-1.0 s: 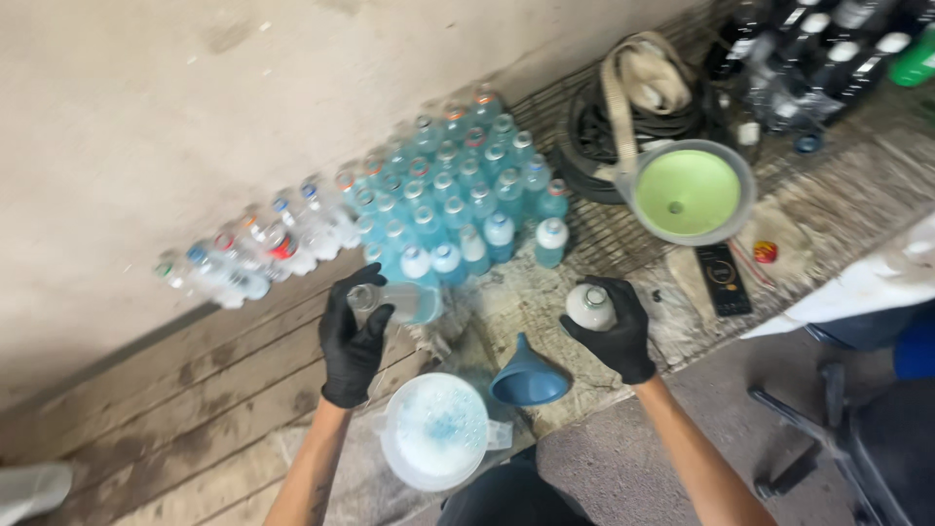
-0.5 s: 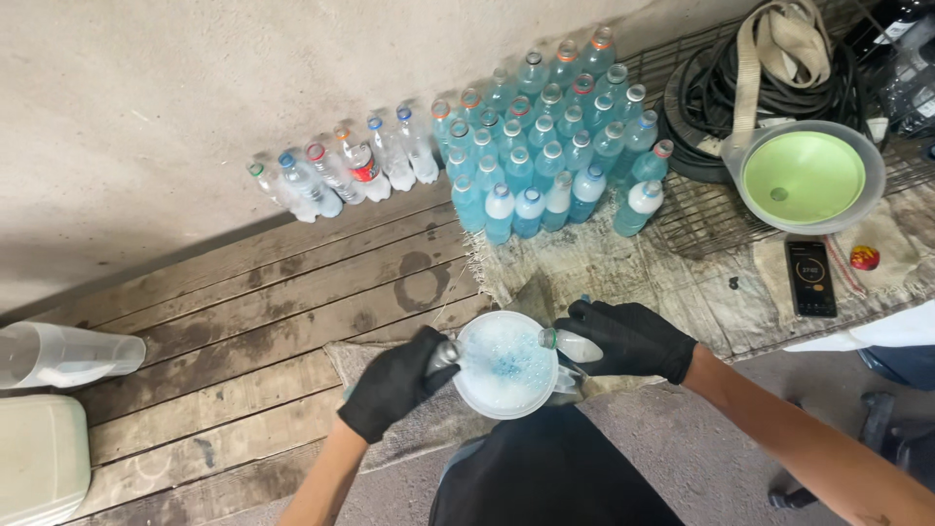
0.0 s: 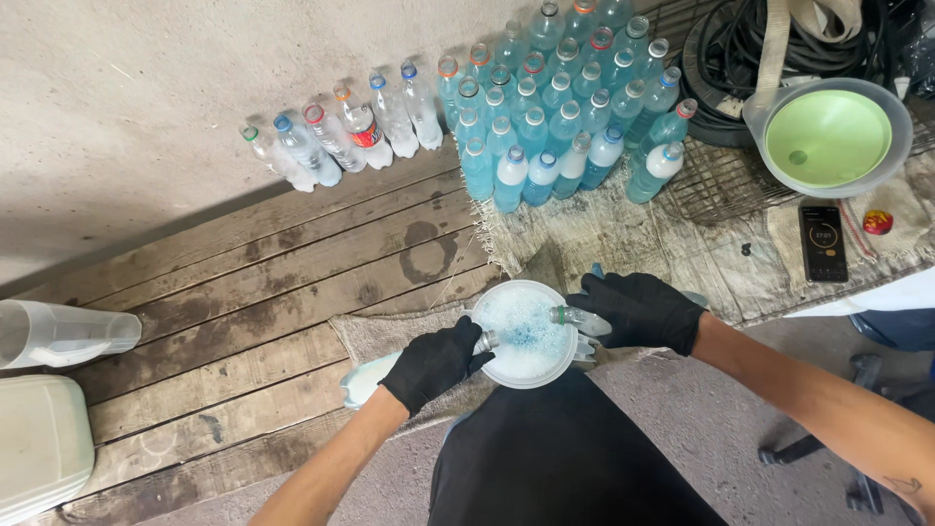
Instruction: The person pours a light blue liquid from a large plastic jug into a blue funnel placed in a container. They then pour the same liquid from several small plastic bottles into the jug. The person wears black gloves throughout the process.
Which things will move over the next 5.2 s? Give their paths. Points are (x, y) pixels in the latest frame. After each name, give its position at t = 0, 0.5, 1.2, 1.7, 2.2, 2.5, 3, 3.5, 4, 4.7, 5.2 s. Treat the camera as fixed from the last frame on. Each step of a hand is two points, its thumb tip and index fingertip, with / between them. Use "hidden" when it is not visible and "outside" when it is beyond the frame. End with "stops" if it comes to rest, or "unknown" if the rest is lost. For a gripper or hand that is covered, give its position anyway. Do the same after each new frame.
clear plastic bottle with green neck ring: (628, 317) (635, 318) (637, 325) (639, 326) (639, 324) (642, 323) (646, 323) (648, 320) (653, 314) stops
right hand: (592, 335)/(569, 300) (600, 332)/(572, 301) (602, 336)/(572, 309) (606, 337)/(574, 312) (606, 335)/(578, 314) (608, 335)/(576, 314) (614, 335)/(581, 317) (616, 332)/(580, 314) (604, 315)/(584, 318) (605, 307)/(592, 314) (608, 323)/(579, 311)

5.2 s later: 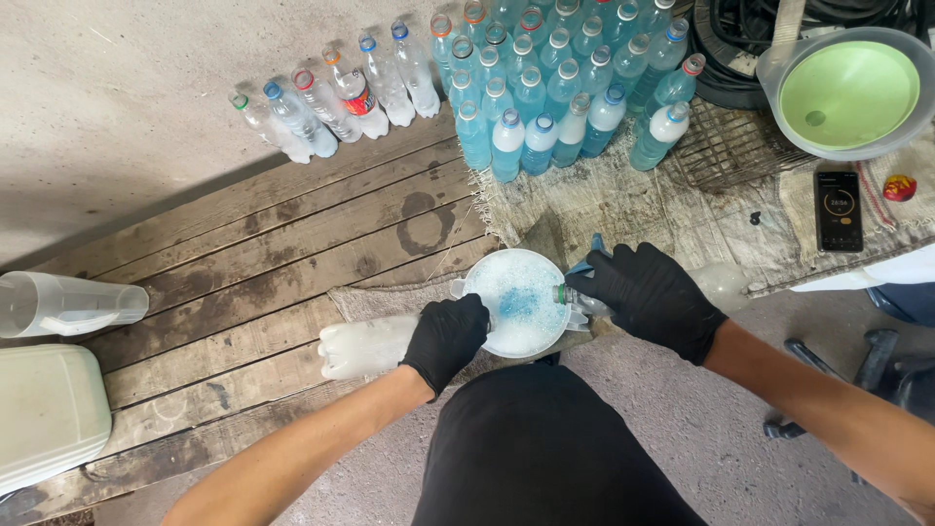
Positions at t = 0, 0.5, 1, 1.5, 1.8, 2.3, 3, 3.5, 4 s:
clear plastic bottle with foam: (394, 342) (397, 325) (366, 204) (387, 121) (403, 116) (411, 108) (399, 110) (398, 120) (398, 120)
clear plastic bottle with green neck ring: (653, 291) (604, 263) (443, 176) (402, 116) (427, 106) (432, 99) (421, 105) stops
left hand: (484, 324)/(473, 322) (453, 314)/(443, 286) (360, 201)/(338, 176) (376, 106)/(362, 81) (394, 98)/(379, 75) (404, 88)/(386, 62) (394, 103)/(368, 70) (402, 209)/(391, 189) (466, 333)/(465, 308)
right hand: (602, 294)/(572, 282) (565, 294)/(565, 237) (418, 181)/(434, 124) (395, 119)/(392, 80) (420, 110)/(414, 69) (428, 84)/(421, 49) (418, 95)/(411, 59) (495, 183)/(502, 175) (622, 286)/(635, 254)

